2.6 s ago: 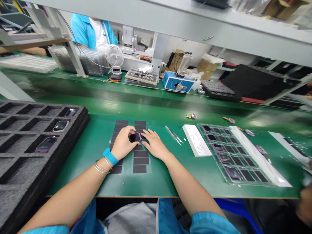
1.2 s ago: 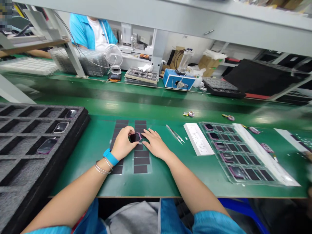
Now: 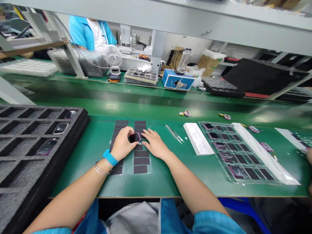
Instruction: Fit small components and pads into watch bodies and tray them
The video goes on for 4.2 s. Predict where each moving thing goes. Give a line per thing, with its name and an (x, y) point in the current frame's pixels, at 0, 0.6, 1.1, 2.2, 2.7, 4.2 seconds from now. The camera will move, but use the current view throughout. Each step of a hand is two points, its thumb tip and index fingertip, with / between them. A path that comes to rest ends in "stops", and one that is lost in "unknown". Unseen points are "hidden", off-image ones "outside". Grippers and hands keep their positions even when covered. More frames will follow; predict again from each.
purple smartwatch body: (135, 137) (134, 138) (132, 134) (9, 180) (26, 172) (26, 172)
purple smartwatch body: (187, 113) (187, 113) (177, 111) (122, 164) (139, 154) (143, 124)
left hand: (137, 141)/(133, 134) (136, 141)/(133, 134) (133, 138)/(131, 131) (27, 172)/(18, 165) (118, 145)/(114, 129) (139, 143)/(136, 131)

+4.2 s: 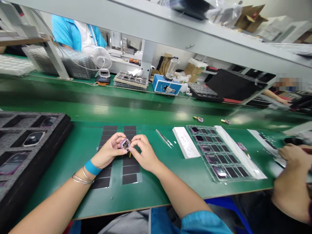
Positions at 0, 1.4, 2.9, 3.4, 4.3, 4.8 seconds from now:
purple smartwatch body: (125, 144) (122, 145) (125, 153) (120, 151) (120, 149) (122, 153)
small black adhesive pad: hidden hidden hidden (133, 150) (131, 142) (127, 150)
left hand: (128, 152)/(125, 138) (128, 151)/(125, 139) (132, 148)/(133, 145) (127, 145)/(128, 142) (129, 145)/(128, 142) (132, 148)/(132, 147)
right hand: (131, 145)/(131, 147) (131, 146)/(130, 148) (132, 142)/(128, 138) (134, 153)/(131, 153) (133, 143)/(135, 144) (129, 151)/(131, 149)

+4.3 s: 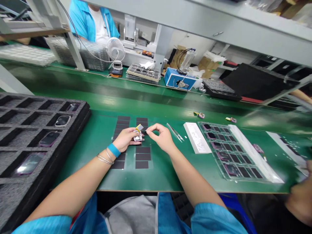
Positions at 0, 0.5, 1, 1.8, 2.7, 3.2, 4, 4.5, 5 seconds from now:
purple smartwatch body: (138, 136) (139, 140) (139, 141) (141, 140) (142, 137) (143, 138) (142, 131) (136, 131) outside
small black adhesive pad: (145, 132) (141, 139) hidden hidden hidden hidden hidden hidden hidden
left hand: (143, 134)/(142, 132) (146, 138)/(145, 137) (145, 137)/(145, 137) (146, 140)/(146, 136) (145, 138)/(148, 133) (147, 141)/(149, 137) (143, 136)/(144, 125) (140, 135)/(138, 123) (6, 200)/outside
right hand: (148, 132)/(150, 134) (143, 140)/(145, 138) (142, 142)/(143, 141) (145, 134)/(143, 133) (142, 142)/(144, 129) (142, 144)/(141, 132) (156, 127)/(153, 124) (155, 126)/(153, 125) (148, 132)/(147, 130)

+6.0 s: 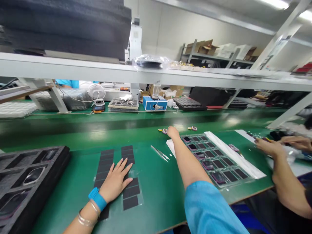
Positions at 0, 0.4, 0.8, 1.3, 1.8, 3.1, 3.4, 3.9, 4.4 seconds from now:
purple smartwatch body: (165, 131) (161, 130) (139, 138) (111, 165) (115, 164) (114, 164) (111, 164) (114, 165) (117, 165)
left hand: (130, 177)/(133, 164) (130, 177)/(133, 164) (130, 168)/(127, 155) (121, 161)/(125, 154) (124, 168)/(125, 158) (125, 167)/(124, 157) (121, 163)/(120, 153) (121, 167)/(119, 158) (125, 170)/(120, 160)
right hand: (165, 130)/(166, 130) (160, 130)/(163, 130) (144, 138)/(146, 134) (129, 163)/(129, 163) (126, 168)/(126, 167) (127, 166)/(126, 168) (163, 140)/(164, 142) (138, 155)/(138, 154) (130, 165)/(130, 166)

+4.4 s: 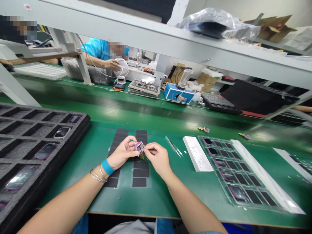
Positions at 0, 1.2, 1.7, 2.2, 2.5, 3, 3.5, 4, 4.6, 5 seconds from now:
purple smartwatch body: (139, 148) (136, 143) (141, 154) (139, 156) (133, 148) (134, 151) (133, 151) (132, 150) (135, 153) (135, 155)
left hand: (140, 153)/(136, 142) (136, 145)/(132, 138) (141, 155)/(141, 146) (144, 154)/(144, 150) (138, 145)/(137, 144) (137, 146)/(136, 145) (136, 147)/(136, 144) (137, 146)/(137, 144) (143, 150)/(141, 149) (142, 151)/(141, 150)
right hand: (144, 149)/(144, 150) (148, 152)/(145, 149) (148, 148)/(144, 146) (143, 148)/(140, 148) (145, 146)/(144, 146) (139, 156)/(139, 157) (139, 154)/(141, 156) (141, 153)/(142, 156) (138, 155)/(143, 155) (138, 156)/(142, 153)

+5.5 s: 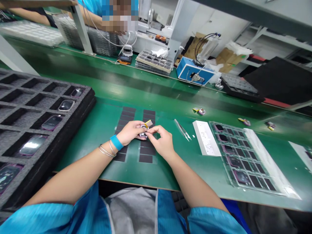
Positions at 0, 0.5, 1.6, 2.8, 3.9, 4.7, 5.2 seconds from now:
purple smartwatch body: (143, 133) (142, 134) (146, 135) (146, 129) (138, 121) (5, 110) hidden
left hand: (150, 129)/(149, 128) (151, 130)/(148, 129) (152, 133)/(151, 130) (146, 127)/(150, 122) (139, 120)/(142, 112) (25, 116)/(19, 110) unknown
right hand: (147, 133)/(150, 134) (146, 133)/(152, 131) (150, 128)/(151, 124) (148, 131)/(143, 126) (156, 124)/(156, 116) (158, 123)/(157, 119) (194, 100)/(194, 97)

